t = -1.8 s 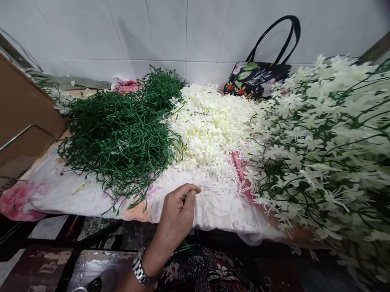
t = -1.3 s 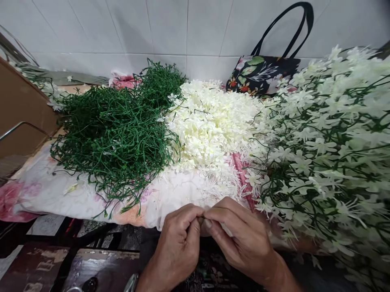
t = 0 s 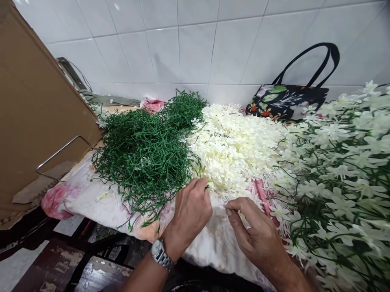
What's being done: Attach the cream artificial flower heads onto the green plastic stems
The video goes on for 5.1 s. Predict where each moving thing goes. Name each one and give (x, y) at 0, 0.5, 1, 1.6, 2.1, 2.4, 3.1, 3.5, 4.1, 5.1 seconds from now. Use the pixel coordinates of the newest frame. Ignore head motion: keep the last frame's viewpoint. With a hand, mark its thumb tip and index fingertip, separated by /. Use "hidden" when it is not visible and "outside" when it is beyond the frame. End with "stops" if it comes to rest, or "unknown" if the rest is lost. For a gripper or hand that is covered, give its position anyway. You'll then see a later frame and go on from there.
green plastic stem: (207, 187) (196, 195) (198, 214) (201, 238) (197, 230) (193, 227) (207, 242) (210, 240) (211, 237) (210, 234)
cream flower head: hidden (205, 191) (210, 219) (213, 231) (211, 237) (209, 236) (215, 242) (214, 240) (214, 237) (213, 235)
left hand: (201, 190)/(210, 191) (205, 191)/(210, 198) (208, 220)/(209, 224) (206, 235)/(213, 240) (209, 235)/(210, 238) (207, 234)/(208, 236) (205, 241)/(218, 249) (203, 240)/(213, 255) (202, 238)/(213, 249) (202, 238)/(209, 256)
right hand: (231, 210)/(226, 214) (236, 214)/(232, 218) (226, 220)/(221, 225) (225, 233)/(219, 240) (219, 238)/(213, 245) (216, 238)/(212, 242) (224, 242)/(221, 254) (221, 240)/(218, 250) (220, 237)/(214, 242) (217, 235)/(215, 244)

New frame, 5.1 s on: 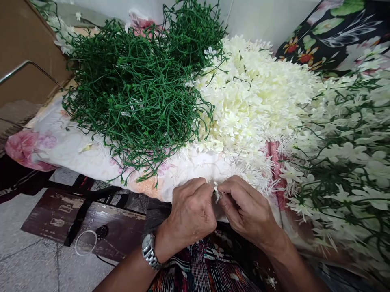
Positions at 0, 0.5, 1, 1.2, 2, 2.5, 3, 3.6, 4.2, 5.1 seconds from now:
green plastic stem: (213, 191) (209, 191) (213, 196) (213, 196) (212, 190) (196, 188) (205, 209) (200, 163) (228, 153) (193, 177)
cream flower head: (216, 191) (216, 193) (220, 195) (219, 195) (216, 188) (195, 198) (168, 210) (209, 159) (199, 165) (182, 174)
left hand: (203, 194)/(211, 210) (203, 190)/(213, 202) (203, 196)/(219, 198) (204, 195)/(219, 196) (206, 188)/(218, 198) (194, 180)/(200, 184) (203, 207)/(198, 206) (214, 163)/(224, 163) (216, 157)/(232, 163) (219, 181)/(200, 177)
right hand: (222, 192)/(218, 200) (227, 195)/(222, 195) (228, 200)/(224, 201) (227, 199)/(225, 203) (226, 188)/(220, 195) (231, 208)/(228, 196) (227, 207)/(209, 206) (258, 174)/(249, 175) (247, 178)/(236, 183) (242, 186)/(241, 189)

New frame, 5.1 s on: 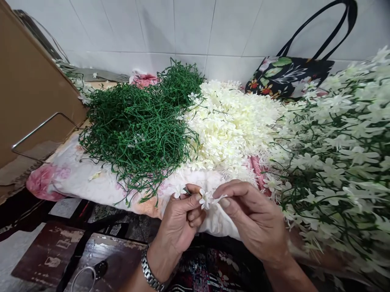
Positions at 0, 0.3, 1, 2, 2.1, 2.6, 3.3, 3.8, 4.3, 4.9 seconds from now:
green plastic stem: (188, 192) (190, 195) (192, 199) (207, 210) (207, 211) (205, 210) (196, 216) (200, 211) (205, 212) (208, 209)
cream flower head: (179, 191) (182, 193) (184, 196) (195, 223) (193, 221) (196, 219) (203, 212) (189, 210) (193, 214) (202, 216)
cream flower head: (206, 198) (209, 201) (209, 203) (216, 208) (216, 208) (212, 208) (210, 207) (208, 210) (213, 212) (212, 212)
left hand: (207, 193)/(194, 193) (212, 194)/(198, 198) (214, 201)/(198, 209) (214, 215)/(218, 216) (213, 215)/(218, 220) (208, 215)/(217, 221) (202, 214)/(211, 224) (204, 210)/(210, 221) (206, 210)/(216, 220) (203, 213)/(211, 222)
right hand: (226, 196)/(225, 199) (217, 198)/(215, 201) (216, 203)/(211, 204) (221, 206)/(221, 214) (220, 208)/(221, 215) (219, 207)/(214, 213) (214, 203)/(213, 210) (216, 215)/(212, 206) (225, 212)/(220, 217) (220, 209)/(217, 218)

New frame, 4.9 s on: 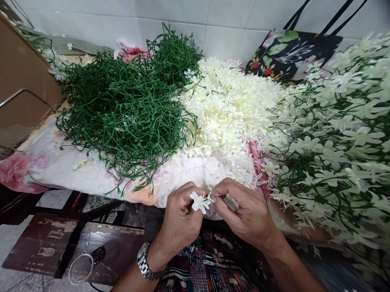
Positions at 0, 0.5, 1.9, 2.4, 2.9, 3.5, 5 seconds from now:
green plastic stem: (205, 195) (194, 202) (203, 194) hidden hidden hidden hidden
cream flower head: (199, 203) (201, 197) (189, 218) hidden hidden hidden hidden
cream flower head: hidden hidden hidden hidden hidden (198, 185) (191, 179)
left hand: (200, 199)/(208, 208) (197, 200)/(204, 209) (205, 204)/(212, 188) (211, 183)/(221, 181) (222, 157)/(228, 166) (189, 179)/(199, 188) (193, 181)/(185, 182)

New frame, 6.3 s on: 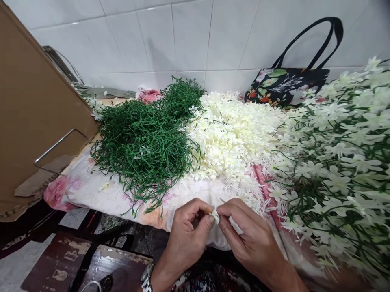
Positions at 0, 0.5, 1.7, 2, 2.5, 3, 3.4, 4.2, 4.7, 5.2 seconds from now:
cream flower head: (215, 216) (229, 212) (228, 207) (227, 206) (228, 208) (227, 209) (226, 224) (222, 218) (220, 216) (218, 214)
green plastic stem: hidden hidden hidden (189, 171) (198, 208) (209, 208) (213, 219) (216, 217) (215, 217) (213, 214)
left hand: (210, 216)/(212, 221) (189, 198)/(200, 196) (183, 155)/(188, 161) (179, 172)/(188, 177) (181, 204)/(190, 201) (200, 205)/(210, 215) (207, 218)/(215, 224) (209, 215)/(219, 222) (209, 215)/(216, 224) (209, 213)/(215, 221)
right hand: (224, 214)/(217, 221) (234, 209)/(230, 214) (236, 208)/(231, 212) (237, 207)/(232, 211) (236, 207)/(232, 212) (236, 208)/(232, 214) (237, 223)/(231, 230) (230, 217)/(225, 223) (226, 215)/(222, 219) (225, 214)/(221, 220)

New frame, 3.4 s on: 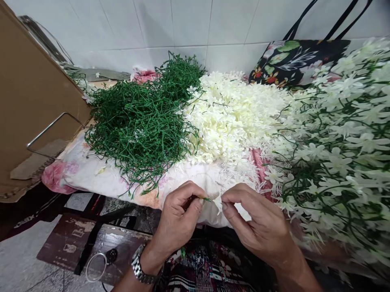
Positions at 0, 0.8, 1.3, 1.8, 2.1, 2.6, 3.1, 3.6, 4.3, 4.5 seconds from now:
cream flower head: (219, 204) (215, 199) (214, 197) (212, 195) (212, 196) (211, 196) (208, 201) (209, 196) stops
right hand: (229, 202)/(223, 209) (223, 197)/(219, 203) (220, 196)/(215, 199) (219, 195)/(215, 200) (217, 195)/(214, 200) (217, 195)/(212, 199) (216, 200)/(209, 205) (216, 195)/(209, 199) stops

